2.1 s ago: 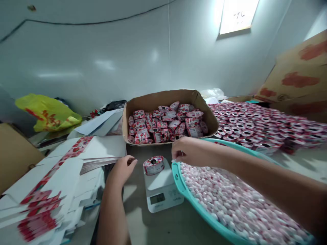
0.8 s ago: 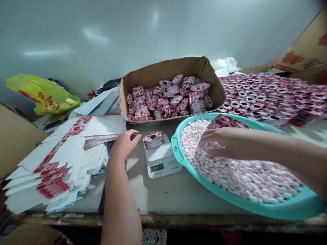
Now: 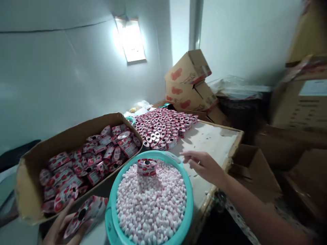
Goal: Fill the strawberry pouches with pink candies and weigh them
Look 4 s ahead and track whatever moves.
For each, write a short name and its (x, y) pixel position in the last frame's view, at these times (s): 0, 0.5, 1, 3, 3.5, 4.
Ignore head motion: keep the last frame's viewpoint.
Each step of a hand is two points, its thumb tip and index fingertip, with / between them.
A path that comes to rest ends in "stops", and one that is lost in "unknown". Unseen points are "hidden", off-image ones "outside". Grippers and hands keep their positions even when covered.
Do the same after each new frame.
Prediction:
strawberry pouch: (82, 216) (185, 166) (188, 161) (199, 120) stops
strawberry pouch: (147, 167) (147, 167) (148, 167) hidden (133, 168) (88, 216)
left hand: (87, 216)/(74, 197) (173, 165)/(154, 143) (150, 171)/(146, 162) unknown
right hand: (187, 160)/(178, 156) (190, 176)/(183, 162) (197, 165)/(188, 160) (196, 122)/(198, 120) (197, 147)/(193, 147) (172, 219)/(154, 196)

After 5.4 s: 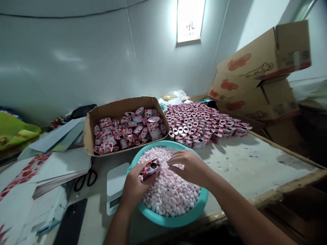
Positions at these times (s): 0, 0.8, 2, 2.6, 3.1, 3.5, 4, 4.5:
strawberry pouch: (151, 169) (154, 170) (115, 174) stops
strawberry pouch: hidden hidden hidden (116, 143) (151, 162) (154, 164) (156, 167) (154, 163)
left hand: (155, 173)/(153, 162) (158, 175)/(156, 162) (103, 156)/(99, 152) (124, 146)/(113, 135) (159, 168)/(143, 160) (160, 168)/(149, 162) (160, 170)/(158, 163) (160, 169)/(156, 161)
right hand: (168, 166)/(166, 167) (167, 173)/(158, 166) (176, 184)/(161, 179) (167, 180)/(161, 165) (172, 196)/(165, 175) (174, 187)/(167, 177) (167, 168)/(166, 165) unknown

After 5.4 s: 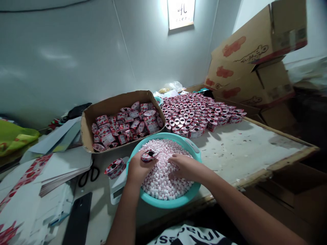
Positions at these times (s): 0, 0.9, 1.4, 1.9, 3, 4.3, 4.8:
right hand: (171, 177)/(170, 167) (159, 154)/(155, 152) (155, 155)/(151, 158) (159, 154)/(156, 157) (160, 154)/(155, 156) (157, 162)/(143, 160) (165, 154)/(157, 148)

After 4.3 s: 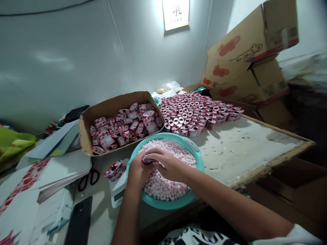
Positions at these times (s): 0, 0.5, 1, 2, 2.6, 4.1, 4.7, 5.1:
right hand: (157, 162)/(143, 161) (165, 154)/(157, 149) (162, 168)/(157, 160) (152, 153)/(145, 145) (157, 149)/(154, 149) (161, 162)/(161, 162) (162, 151)/(160, 152) (157, 145)/(154, 146)

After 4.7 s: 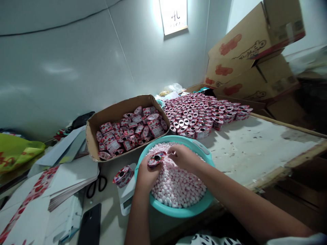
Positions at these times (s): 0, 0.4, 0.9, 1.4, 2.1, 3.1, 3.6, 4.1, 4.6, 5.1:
strawberry pouch: (156, 159) (157, 160) (157, 161) (156, 162) (156, 163) (152, 158) (153, 160) (155, 161) (162, 154) (167, 153)
left hand: (162, 164)/(159, 154) (163, 164)/(160, 154) (164, 163)/(161, 154) (163, 164)/(161, 155) (162, 165)/(161, 158) (161, 162)/(156, 155) (160, 164)/(156, 155) (162, 164)/(156, 154) (124, 163)/(116, 150) (121, 179)/(119, 168)
right hand: (170, 155)/(168, 156) (165, 149)/(162, 150) (162, 155)/(158, 156) (162, 157)/(158, 158) (158, 159)/(153, 160) (160, 156)/(157, 152) (159, 164)/(150, 156) (159, 165)/(154, 151) (162, 160)/(162, 154) (161, 163)/(162, 153)

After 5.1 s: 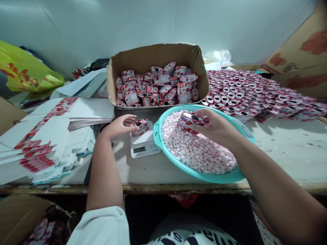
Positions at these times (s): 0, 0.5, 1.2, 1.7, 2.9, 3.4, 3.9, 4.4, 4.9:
strawberry pouch: (193, 121) (185, 122) (197, 116) (197, 116) (197, 116) (197, 116) (197, 116) (197, 116) hidden
pinch of pink candies: hidden hidden hidden hidden (146, 118) (149, 119) (148, 118) (140, 121) (140, 123)
left hand: (138, 126)/(136, 117) (136, 131)/(143, 122) (137, 132)/(143, 123) (137, 132)/(142, 124) (138, 134)/(142, 124) (123, 109)/(123, 105) (117, 106)/(117, 105) (120, 106)/(119, 104) (120, 107)/(120, 103)
right hand: (189, 124)/(192, 116) (184, 124)/(175, 119) (175, 138)/(172, 138) (175, 136)/(170, 136) (146, 119)/(146, 120) (148, 120)/(148, 121) (148, 120)/(147, 122) (141, 121)/(140, 122) (141, 123)/(141, 125)

